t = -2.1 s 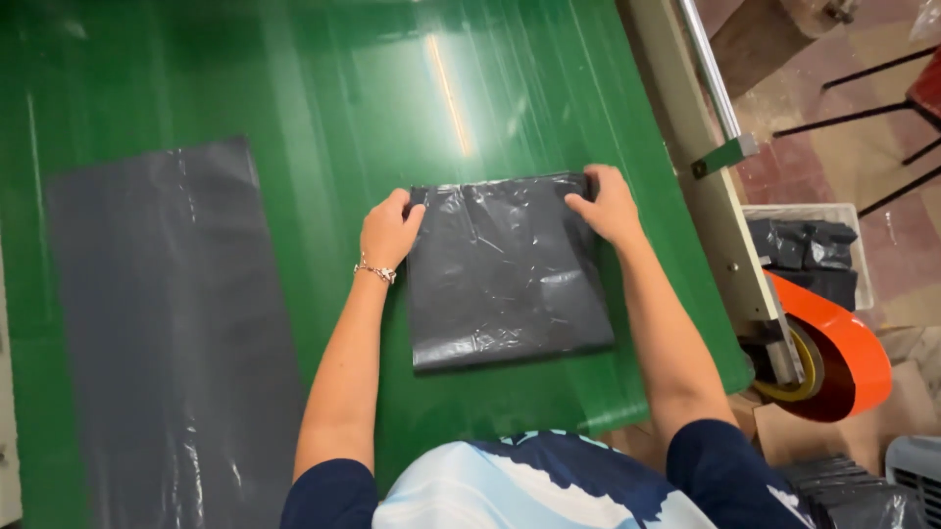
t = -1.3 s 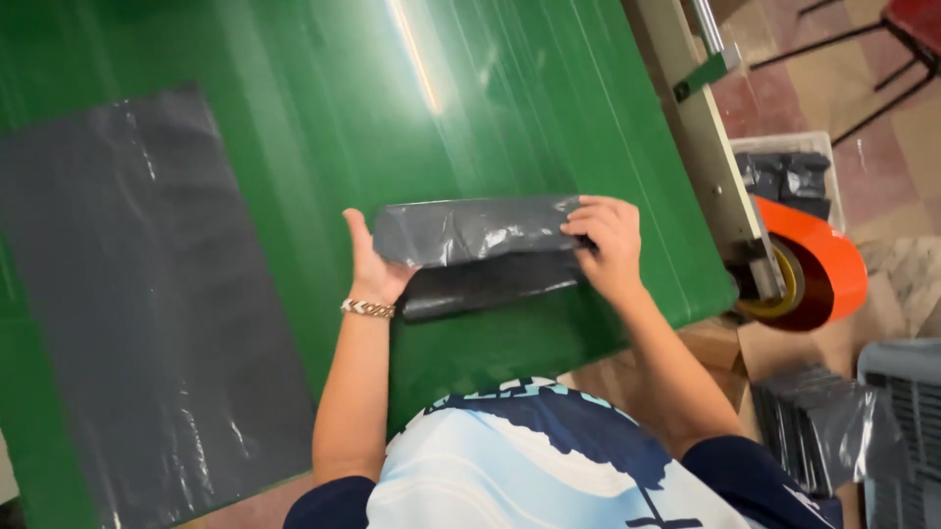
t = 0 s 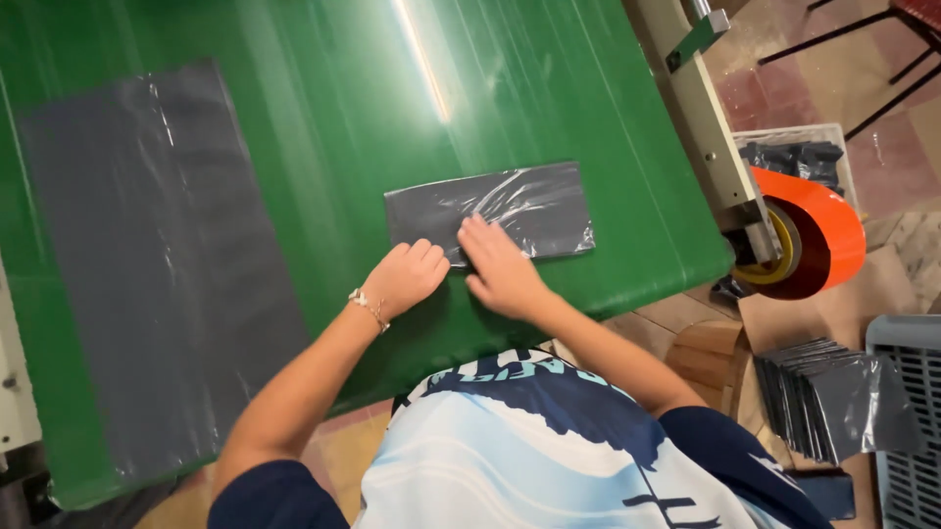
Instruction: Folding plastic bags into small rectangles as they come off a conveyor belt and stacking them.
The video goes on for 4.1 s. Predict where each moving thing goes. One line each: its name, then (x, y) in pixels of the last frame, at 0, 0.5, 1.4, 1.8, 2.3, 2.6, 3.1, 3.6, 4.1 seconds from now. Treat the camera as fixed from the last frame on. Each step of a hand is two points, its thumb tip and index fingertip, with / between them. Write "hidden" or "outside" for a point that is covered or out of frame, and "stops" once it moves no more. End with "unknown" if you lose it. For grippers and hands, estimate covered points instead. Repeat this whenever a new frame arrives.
dark grey plastic bag: (490, 215) (527, 231) (536, 228) stops
dark grey plastic bag: (162, 272) (162, 272) (162, 272) (176, 287) (166, 239) (187, 195) (213, 180) (188, 181) (181, 218)
left hand: (440, 267)/(431, 273) (480, 192)/(481, 221) (398, 388)/(355, 343) (265, 430)/(243, 414) (101, 418)/(100, 403) (1, 194)/outside (45, 132)/(35, 133) (22, 153)/(112, 159) (39, 246)/(26, 241)
right hand: (468, 278)/(458, 232) (549, 276)/(538, 268) (429, 360)/(413, 338) (326, 423)/(264, 387) (258, 307)/(224, 304) (198, 143)/(202, 141) (194, 90)/(199, 51) (167, 102)/(149, 91) (225, 214)/(206, 216)

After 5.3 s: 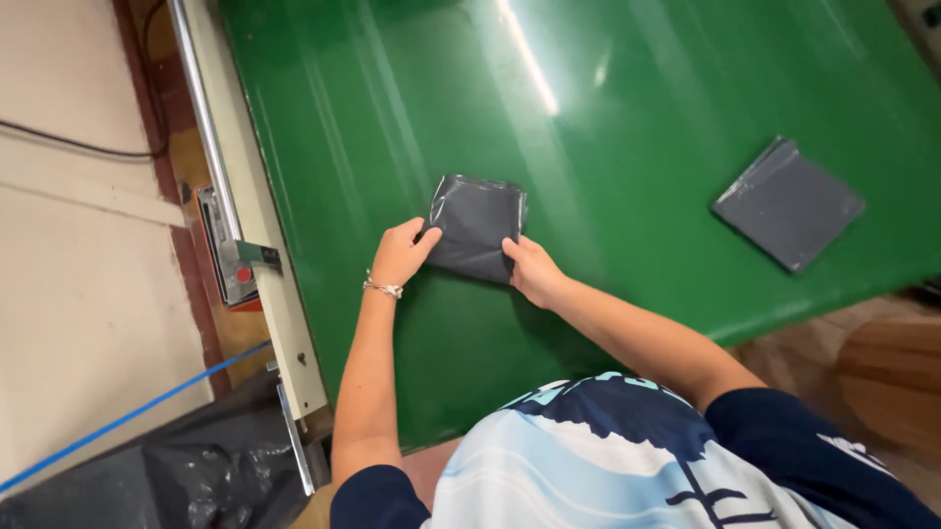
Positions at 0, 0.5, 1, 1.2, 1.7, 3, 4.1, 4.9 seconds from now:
dark grey plastic bag: (475, 228) (500, 222) (805, 190) (811, 195) (787, 201) outside outside outside
left hand: (439, 232)/(422, 243) (475, 209)/(462, 208) (767, 147)/(744, 154) (777, 153)/(754, 162) (782, 173)/(750, 151) outside outside unknown
right hand: (499, 238)/(490, 237) (516, 239)/(517, 234) (854, 194)/(911, 160) (862, 197)/(910, 165) (840, 207)/(881, 171) outside outside (939, 284)/outside

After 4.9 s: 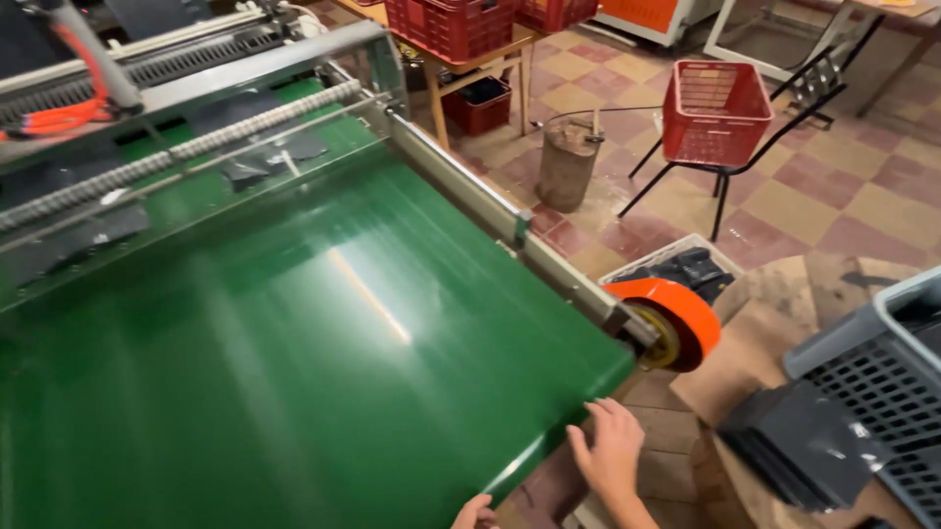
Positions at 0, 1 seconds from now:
right hand: (573, 430)/(589, 406) (352, 528)/(363, 481)

